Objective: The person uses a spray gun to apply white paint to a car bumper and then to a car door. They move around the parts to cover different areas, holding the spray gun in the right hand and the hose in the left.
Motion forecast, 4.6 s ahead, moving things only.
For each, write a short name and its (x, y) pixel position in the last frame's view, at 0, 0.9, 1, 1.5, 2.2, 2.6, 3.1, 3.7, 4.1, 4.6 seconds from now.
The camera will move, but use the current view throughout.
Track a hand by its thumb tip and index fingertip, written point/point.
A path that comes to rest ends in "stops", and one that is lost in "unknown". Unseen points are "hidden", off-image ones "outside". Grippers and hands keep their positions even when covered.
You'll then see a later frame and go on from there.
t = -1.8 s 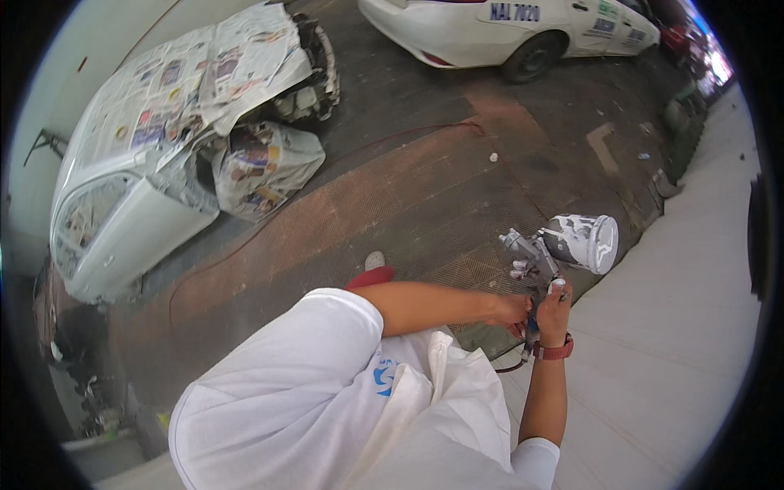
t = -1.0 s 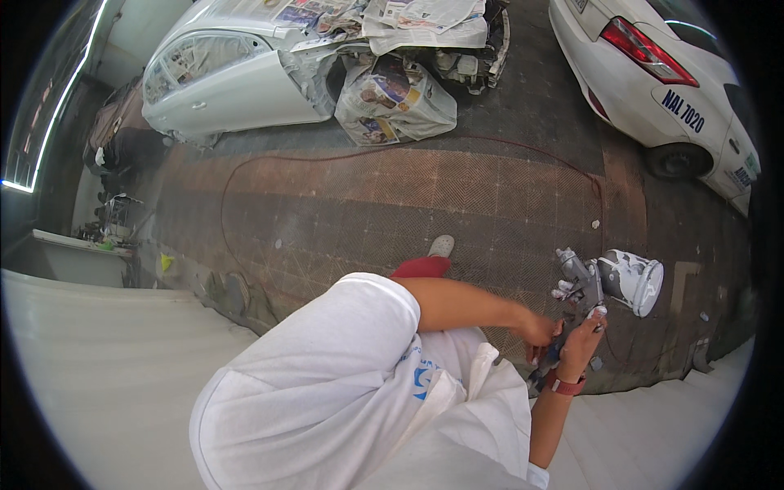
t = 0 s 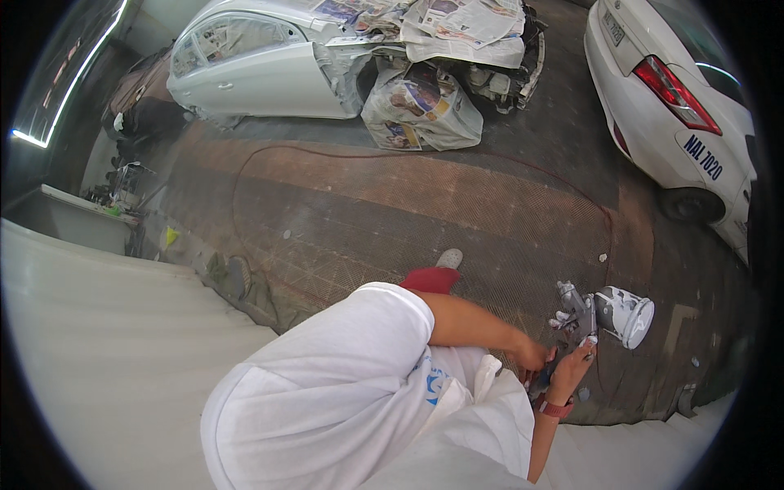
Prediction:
spray gun with paint cup: (586, 318) (593, 308) (592, 311) (576, 292) (651, 212) (656, 107) (620, 32) outside outside outside
red air hose: (355, 156) (355, 156) (355, 156) (355, 156) (355, 156) (355, 156) (355, 156) (628, 90) (602, 53) (570, 15)
left hand: (534, 369)/(548, 360) (528, 342)/(540, 324) (486, 291)/(493, 273) (336, 255)/(330, 256) (588, 184)/(584, 179) (660, 130)/(652, 120) (630, 51)/(624, 49) outside outside outside
right hand: (584, 340)/(582, 340) (595, 335)/(593, 326) (593, 335)/(590, 326) (573, 303)/(573, 308) (650, 223)/(643, 231) (660, 118)/(659, 127) (630, 35)/(623, 32) (638, 65)/(635, 70) (627, 45)/(625, 50) (610, 17)/(610, 20)

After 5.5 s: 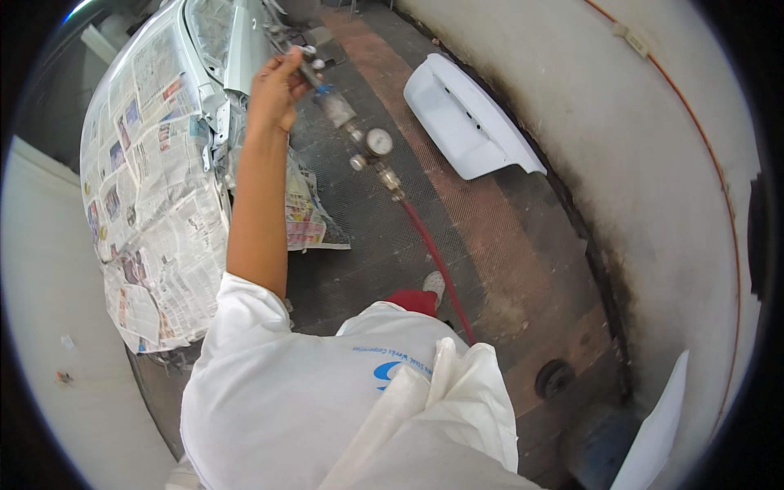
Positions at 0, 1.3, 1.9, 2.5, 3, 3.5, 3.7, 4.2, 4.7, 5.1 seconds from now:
spray gun with paint cup: (292, 47) (236, 223) (152, 208) (304, 79) (293, 50) (257, 83) (255, 82) (256, 81) (280, 122) (289, 132)
red air hose: (439, 263) (476, 77) (331, 157) (286, 159) (390, 178) (368, 187) (364, 184) (409, 188) (417, 172) (397, 160)
left hand: (294, 49)/(300, 53) (243, 213)/(247, 215) (164, 205)/(166, 204) (311, 91)/(310, 91) (376, 162)/(382, 176) (366, 185)/(366, 192) (361, 178)/(361, 187) (407, 193)/(401, 201) (417, 174)/(417, 182) (395, 159)/(397, 168)
right hand: (485, 374)/(484, 375) (543, 112)/(538, 129) (338, 97)/(338, 90) (297, 91)/(302, 88) (293, 47)/(294, 61) (250, 81)/(255, 89) (247, 84)/(252, 88) (254, 83)/(259, 89) (281, 125)/(280, 123) (291, 134)/(289, 132)

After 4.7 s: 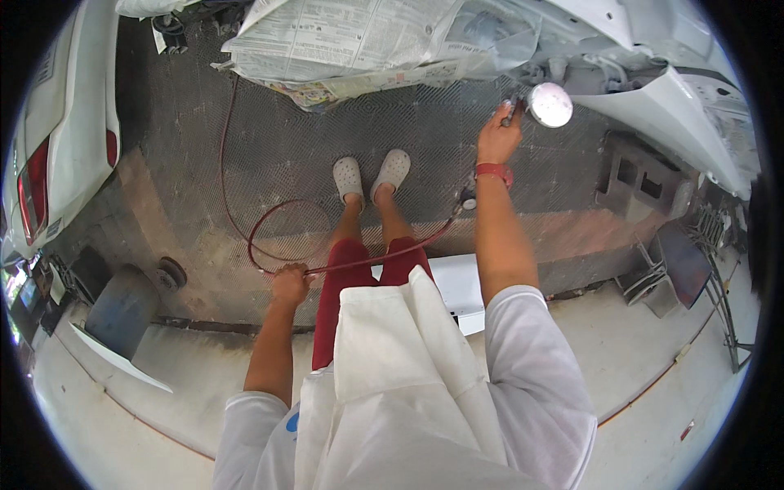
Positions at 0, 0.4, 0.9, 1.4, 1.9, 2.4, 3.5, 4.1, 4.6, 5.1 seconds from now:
spray gun with paint cup: (519, 103) (503, 99) (538, 115) (499, 98) (504, 92) (536, 104) (560, 92) (629, 101) (629, 101) (526, 101)
red air hose: (325, 269) (358, 247) (357, 244) (341, 240) (315, 237) (309, 241) (274, 210) (273, 176) (261, 178) (244, 205)
left hand: (312, 276)/(303, 271) (353, 251)/(343, 245) (348, 248)/(340, 241) (336, 244)/(328, 235) (304, 245)/(298, 242) (300, 253)/(294, 252) (251, 217)/(248, 217) (247, 194)/(250, 197) (232, 194)/(236, 194) (221, 210)/(218, 208)
right hand: (507, 104)/(520, 100) (494, 102)/(506, 98) (515, 118)/(536, 107) (491, 98)/(504, 97) (495, 86)/(508, 91) (524, 92)/(542, 100) (551, 74)/(564, 95) (627, 73)/(627, 98) (623, 74)/(619, 95) (519, 85)/(527, 100)

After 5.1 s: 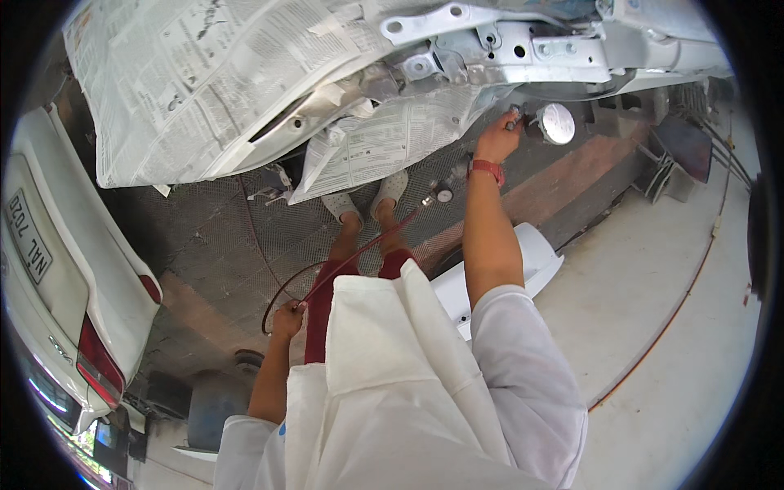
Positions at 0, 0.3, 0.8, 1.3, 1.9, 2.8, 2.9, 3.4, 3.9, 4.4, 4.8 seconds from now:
spray gun with paint cup: (522, 118) (509, 115) (526, 106) (574, 127) (714, 191) hidden hidden hidden hidden hidden hidden
red air hose: (316, 287) (315, 285) (328, 289) (322, 292) (352, 291) (647, 249) (651, 242) (692, 194) (709, 155) (679, 157) (621, 177)
left hand: (305, 303)/(297, 301) (308, 300)/(302, 299) (321, 307)/(314, 304) (311, 304)/(304, 300) (328, 308)/(316, 300) (610, 247)/(602, 233) (616, 236)/(607, 223) (664, 185)/(654, 177) (695, 165)/(685, 159) (660, 175)/(646, 173) (595, 223)/(581, 226)
right hand: (514, 109)/(520, 113) (502, 105)/(507, 109) (518, 100)/(522, 104) (564, 125)/(573, 124) (717, 197)/(696, 171) unknown

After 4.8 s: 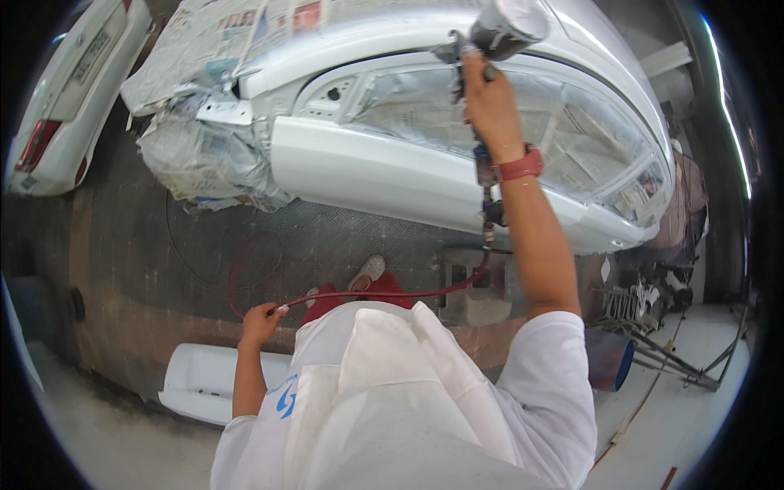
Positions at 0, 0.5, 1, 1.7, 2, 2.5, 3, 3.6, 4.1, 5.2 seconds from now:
spray gun with paint cup: (468, 54) (278, 95) (601, 96) (677, 184) (661, 203) (624, 229) (591, 219) (368, 136) (374, 151) (593, 263)
red air hose: (355, 294) (315, 317) (396, 301) (490, 290) (478, 303) (449, 319) (395, 322) (280, 363) (286, 358) (365, 296)
left hand: (286, 312)/(277, 314) (264, 337)/(257, 337) (340, 308)/(330, 306) (442, 301)/(426, 300) (437, 311)/(420, 310) (418, 321)/(399, 319) (357, 330)/(342, 330) (237, 384)/(229, 384) (255, 373)/(247, 372) (334, 302)/(318, 304)
right hand: (468, 51)/(459, 76) (273, 92)/(285, 111) (605, 81)/(588, 102) (685, 180)/(669, 180) (665, 199)/(651, 201) (625, 224)/(612, 226) (591, 212)/(578, 215) (365, 137)/(358, 160) (371, 147)/(364, 175) (600, 260)/(589, 254)

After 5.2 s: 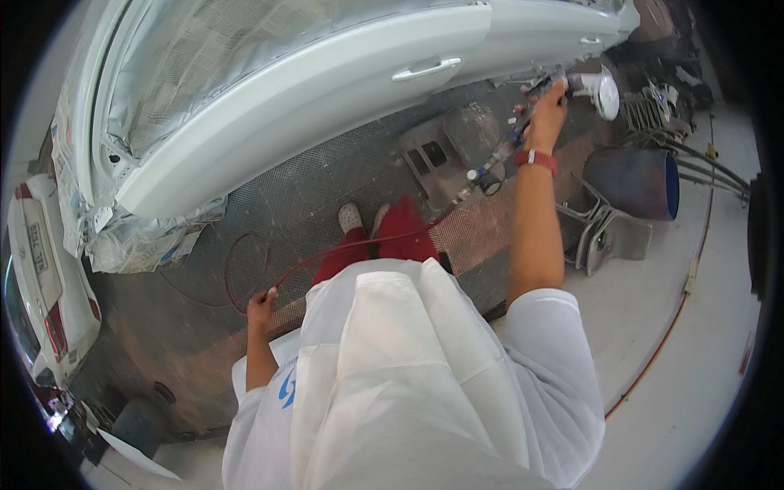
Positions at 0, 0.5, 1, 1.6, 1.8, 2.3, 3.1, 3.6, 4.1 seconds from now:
spray gun with paint cup: (554, 88) (553, 189) (468, 88) (465, 50) (515, 60) (533, 31) (366, 205) (425, 233) (468, 242)
red air hose: (318, 255) (291, 223) (282, 256) (312, 264) (336, 262) (393, 268) (269, 308) stops
left hand: (276, 290)/(271, 296) (253, 269)/(251, 281) (258, 292)/(257, 302) (283, 304)/(281, 316) (304, 298)/(296, 307) (360, 306)/(350, 309) (408, 260)/(416, 258) (456, 261)/(460, 259) (480, 294)/(488, 290)
right hand: (559, 80)/(541, 77) (564, 186)/(552, 177) (464, 79)/(462, 83) (458, 39)/(443, 60) (512, 52)/(496, 61) (535, 24)/(515, 31) (373, 241)/(379, 220) (438, 268)/(432, 243) (481, 272)/(474, 252)

